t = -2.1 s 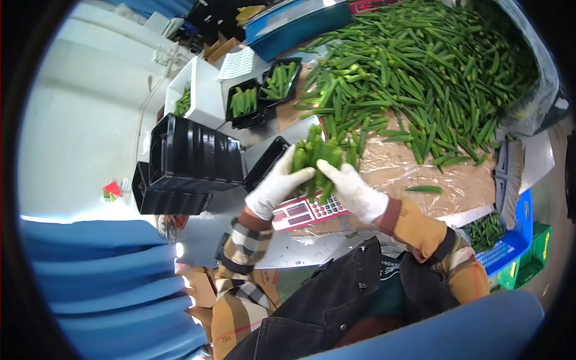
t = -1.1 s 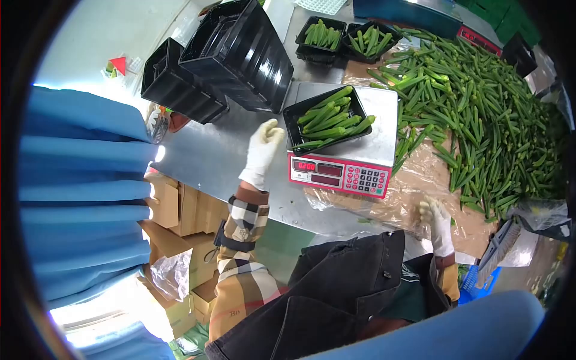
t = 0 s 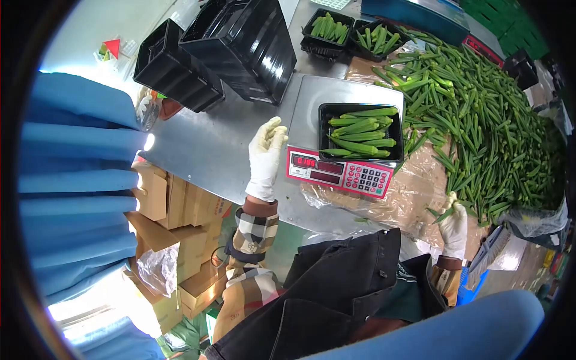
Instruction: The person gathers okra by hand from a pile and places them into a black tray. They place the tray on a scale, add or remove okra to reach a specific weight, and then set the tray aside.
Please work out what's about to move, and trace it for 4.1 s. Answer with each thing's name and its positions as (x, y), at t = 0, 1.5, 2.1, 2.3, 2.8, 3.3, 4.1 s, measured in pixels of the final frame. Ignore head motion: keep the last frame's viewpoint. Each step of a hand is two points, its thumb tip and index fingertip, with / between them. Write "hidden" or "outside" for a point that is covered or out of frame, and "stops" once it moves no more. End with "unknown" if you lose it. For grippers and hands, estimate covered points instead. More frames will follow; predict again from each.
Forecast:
black plastic tray: (360, 132) (358, 127) (366, 30) stops
black plastic tray: hidden hidden hidden hidden (223, 14) outside (343, 128)
bunch of okra: (362, 132) (362, 128) (367, 30) stops
okra pod: (444, 215) (420, 216) (423, 223) (423, 222) (422, 224) (435, 230) (457, 222)
left hand: (283, 132)/(278, 120) (325, 128)/(326, 124) (362, 40)/(361, 43) (358, 43)/(356, 38) (239, 16)/(233, 19) (290, 35)/(287, 34) (463, 169)/(469, 157)
right hand: (457, 204)/(453, 193) (424, 196)/(419, 191) (429, 202)/(425, 198) (427, 203)/(424, 198) (423, 212)/(421, 205) (430, 229)/(430, 221) (453, 222)/(457, 220)

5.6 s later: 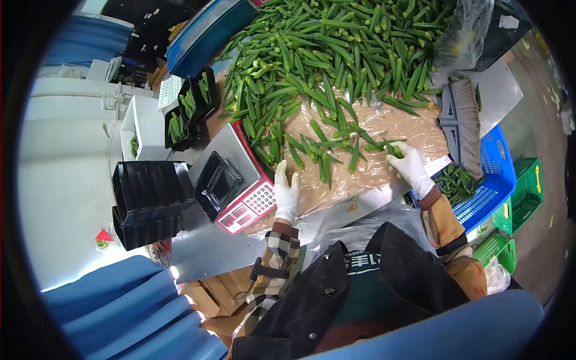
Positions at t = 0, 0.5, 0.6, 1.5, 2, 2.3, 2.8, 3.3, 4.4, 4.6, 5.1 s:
small handful of okra: hidden hidden (346, 144) (328, 116) (314, 127) (338, 136) (379, 155) (420, 175) hidden hidden hidden
bunch of okra: hidden hidden hidden hidden (295, 174) (302, 183) (292, 182) (290, 177) (322, 157) (312, 135) (306, 128)
handful of okra: hidden hidden hidden hidden hidden hidden hidden hidden (357, 116) (366, 126) (363, 104)
left hand: (295, 175)/(284, 160) (311, 164)/(300, 149) (300, 166)/(291, 152) (309, 152)/(299, 144) (299, 177)/(297, 169) (306, 185)/(304, 180) (302, 182)/(299, 178) (298, 180)/(297, 174) (325, 161)/(323, 147) (316, 138)/(308, 130) (315, 107)/(317, 95)
right hand: (389, 158)/(388, 150) (337, 146)/(335, 138) (352, 152)/(348, 138) (333, 121)/(331, 120) (317, 134)/(317, 123) (310, 146)/(312, 145) (297, 152)/(298, 149) (418, 186)/(420, 179) (360, 127)/(361, 116) (372, 138)/(375, 127) (369, 114)/(372, 102)

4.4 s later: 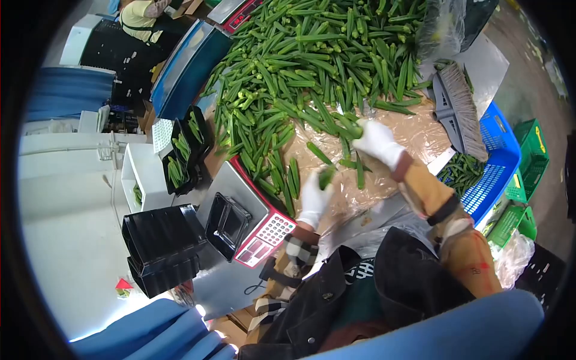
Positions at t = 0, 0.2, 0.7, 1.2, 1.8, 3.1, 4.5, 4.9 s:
black plastic tray: (228, 226) (228, 226) (228, 226) (228, 226) (228, 226) (228, 226) (228, 226) (229, 213)
bunch of okra: (326, 176) (312, 156) (304, 151) (295, 145) (303, 173) (226, 209) (226, 225) (229, 215)
handful of okra: (353, 130) (364, 137) (357, 116) (353, 155) (356, 122) hidden hidden hidden
left hand: (330, 182)/(325, 169) (316, 160)/(307, 153) (309, 128)/(309, 116) (301, 150)/(291, 141) (309, 182)/(297, 176) (236, 226)/(219, 210) (210, 257)/(207, 252) (227, 242)/(225, 237)
right hand: (358, 141)/(357, 129) (373, 148)/(373, 137) (365, 124)/(365, 112) (361, 174)/(365, 159) (361, 138)/(361, 111) (220, 240)/(218, 206) (462, 176)/(452, 159) (463, 169)/(463, 161)

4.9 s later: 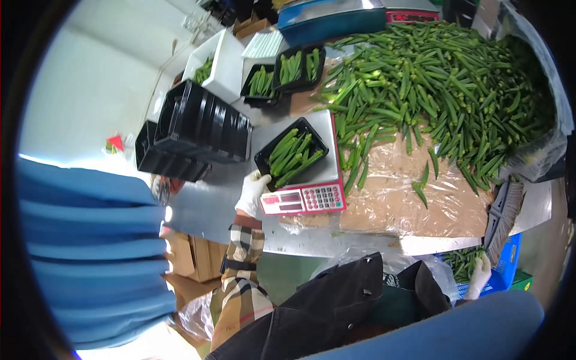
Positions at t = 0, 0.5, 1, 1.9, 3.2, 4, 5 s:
black plastic tray: (292, 154) (347, 71) (338, 70) stops
black plastic tray: hidden hidden hidden (152, 94) (285, 158) stops
bunch of okra: (292, 155) (346, 71) (334, 70) stops
loose heap of okra: hidden hidden hidden hidden (473, 150) (434, 150) (422, 181)
left hand: (270, 176)/(271, 170) (335, 90)/(337, 93) (326, 86)/(328, 84) (175, 128)/(171, 125) (477, 129)/(463, 123) (421, 142)/(421, 133) (373, 244)/(383, 233)
right hand: (479, 259)/(482, 254) (426, 215)/(427, 212) (427, 213)/(429, 211) (451, 209)/(452, 196) (484, 152)/(496, 160) (457, 161)/(459, 147) (443, 218)/(450, 199)

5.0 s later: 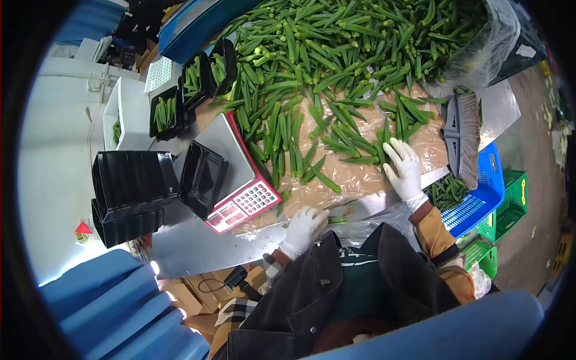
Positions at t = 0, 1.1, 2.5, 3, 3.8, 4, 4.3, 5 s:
bunch of okra: hidden (334, 173) (270, 159) (289, 156) (332, 149) (320, 146) (301, 142) (315, 147)
handful of okra: hidden (417, 125) (426, 147) (416, 152) (388, 131) (384, 123) (418, 131) (382, 142)
left hand: (323, 222)/(327, 210) (324, 178)/(324, 167) (277, 157)/(281, 154) (296, 163)/(286, 152) (328, 161)/(326, 146) (338, 153)/(342, 142) (315, 152)/(308, 138) (328, 154)/(326, 147)
right hand: (387, 168)/(386, 145) (410, 136)/(422, 122) (426, 159)/(430, 146) (416, 162)/(421, 152) (386, 143)/(394, 131) (386, 137)/(393, 126) (409, 146)/(413, 133) (386, 155)/(397, 140)

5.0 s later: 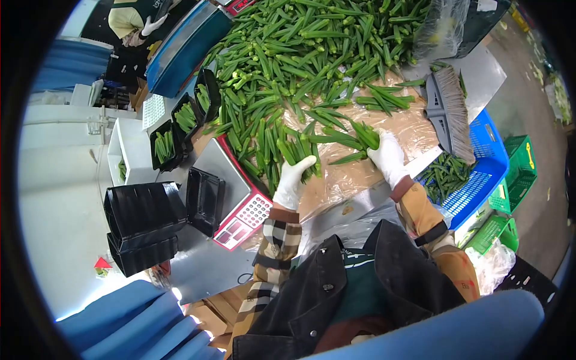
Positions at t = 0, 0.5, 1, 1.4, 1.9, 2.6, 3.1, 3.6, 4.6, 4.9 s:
bunch of okra: (299, 153) (301, 163) (311, 164) (309, 166) (214, 201) (210, 199) (210, 202) (193, 198) (203, 202) (204, 200)
handful of okra: (365, 136) (379, 136) (352, 160) (333, 162) (221, 198) (224, 185) (210, 202) (191, 206) hidden hidden
left hand: (312, 158)/(310, 152) (312, 171)/(304, 161) (324, 172)/(320, 161) (320, 186)/(308, 161) (219, 218)/(204, 201) (198, 218)/(196, 199) (201, 220)/(200, 201) (189, 216)/(183, 198) (189, 230)/(189, 225) (198, 220)/(190, 217)
right hand: (371, 148)/(379, 131) (378, 151)/(386, 136) (348, 170)/(344, 162) (320, 177)/(315, 170) (220, 220)/(212, 201) (221, 210)/(217, 196) (209, 224)/(203, 208) (191, 229)/(191, 209) (319, 196)/(320, 193) (319, 194)/(320, 194)

